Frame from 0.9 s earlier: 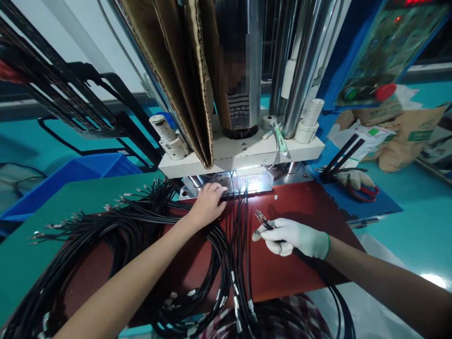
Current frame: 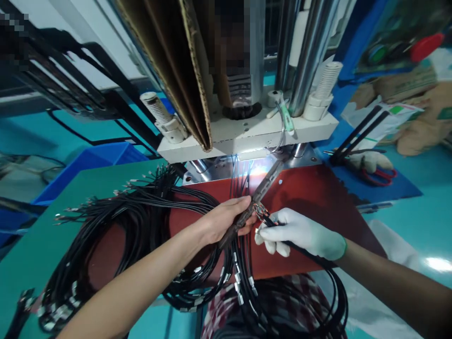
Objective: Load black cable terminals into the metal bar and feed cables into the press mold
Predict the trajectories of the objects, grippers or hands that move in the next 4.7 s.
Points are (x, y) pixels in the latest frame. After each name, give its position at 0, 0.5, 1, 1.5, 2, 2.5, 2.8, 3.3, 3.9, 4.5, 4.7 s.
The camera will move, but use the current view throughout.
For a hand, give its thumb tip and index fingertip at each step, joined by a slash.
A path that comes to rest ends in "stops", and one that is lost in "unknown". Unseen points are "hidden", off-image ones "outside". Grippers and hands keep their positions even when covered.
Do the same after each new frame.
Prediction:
slotted metal bar: (253, 202) (261, 198) (257, 195) (256, 195) (258, 198) (259, 198) (260, 199) (261, 198) (260, 198) (261, 199) (263, 200)
left hand: (256, 197)/(253, 215) (265, 189)/(265, 207) (260, 189)/(257, 202) (260, 192)/(256, 204) (259, 194)/(259, 206) (261, 195)/(259, 208) (263, 198)/(260, 210) (262, 198)/(259, 208) (263, 197)/(260, 208) (264, 199)/(260, 211) (266, 201)/(260, 213)
right hand: (259, 234)/(260, 245) (255, 225)/(257, 235) (253, 224)/(255, 234) (266, 221)/(271, 227) (256, 217)/(267, 230) (267, 213)/(274, 222) (265, 213)/(273, 225) (260, 214)/(269, 222) (275, 204)/(278, 213) (265, 210)/(274, 222) (266, 211)/(275, 223)

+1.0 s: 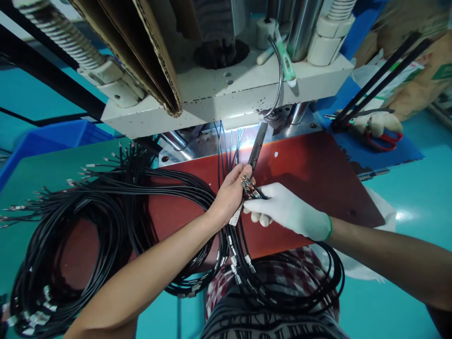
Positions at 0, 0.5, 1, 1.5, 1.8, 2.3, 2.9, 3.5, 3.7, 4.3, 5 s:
slotted metal bar: (249, 171) (248, 172) (251, 175) (252, 175) (254, 175) (254, 174) (253, 175) (255, 176) (257, 177) stops
bunch of black cables with terminals: (326, 250) (332, 246) (330, 249) (330, 247) (332, 246) (334, 251) (334, 246) (335, 247) (336, 246) stops
left hand: (253, 164)/(250, 179) (254, 167)/(249, 182) (252, 170)/(252, 184) (254, 171)/(252, 186) (257, 174)/(254, 188) (256, 174)/(253, 186) (257, 173)/(253, 187) (259, 175)/(254, 189) stops
right hand: (247, 205)/(250, 216) (262, 200)/(268, 206) (249, 197)/(263, 210) (263, 192)/(271, 201) (260, 192)/(270, 204) (255, 193)/(265, 201) (272, 181)/(275, 190) (260, 188)/(271, 200) (262, 189)/(272, 201) (283, 179)/(279, 179) (271, 180)/(282, 195)

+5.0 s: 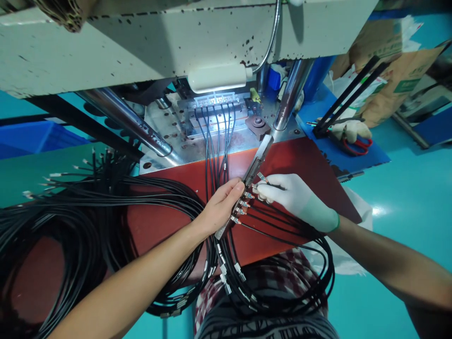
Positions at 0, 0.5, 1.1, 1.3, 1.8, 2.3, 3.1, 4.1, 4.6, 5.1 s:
slotted metal bar: (245, 186) (247, 187) (248, 189) (248, 190) (247, 188) (249, 192) (250, 193) (251, 194) (253, 194) (257, 191)
left hand: (246, 183)/(244, 197) (251, 188)/(242, 200) (251, 188)/(243, 201) (251, 187)/(243, 200) (251, 188)/(242, 201) (253, 191)/(243, 204) (253, 193)/(243, 205) (255, 194)/(247, 206) (259, 194)/(250, 206) (260, 187)/(252, 200)
right hand: (257, 186)/(268, 200) (256, 185)/(268, 200) (267, 191)/(269, 185) (261, 193)/(269, 196) (255, 188)/(264, 202) (271, 184)/(271, 200) (292, 173)/(278, 184) (275, 185)/(278, 196) (275, 182)/(277, 194) (277, 174)/(272, 172)

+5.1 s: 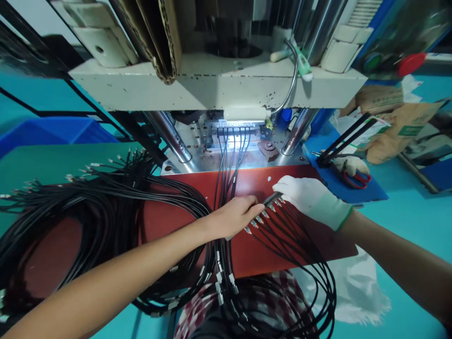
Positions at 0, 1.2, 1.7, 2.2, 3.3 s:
slotted metal bar: (260, 207) (265, 186) (265, 186) (265, 186) (274, 180)
slotted metal bar: (236, 126) hidden hidden (229, 167) (233, 166)
bunch of black cables with terminals: (316, 262) (286, 217) (286, 217) (286, 217) (302, 238)
bunch of black cables with terminals: (224, 256) (221, 199) (238, 225) (107, 217) hidden
left hand: (264, 203)/(255, 214) (240, 151)/(240, 160) (251, 190)/(252, 210) (113, 171)/(103, 190) (267, 189)/(264, 188)

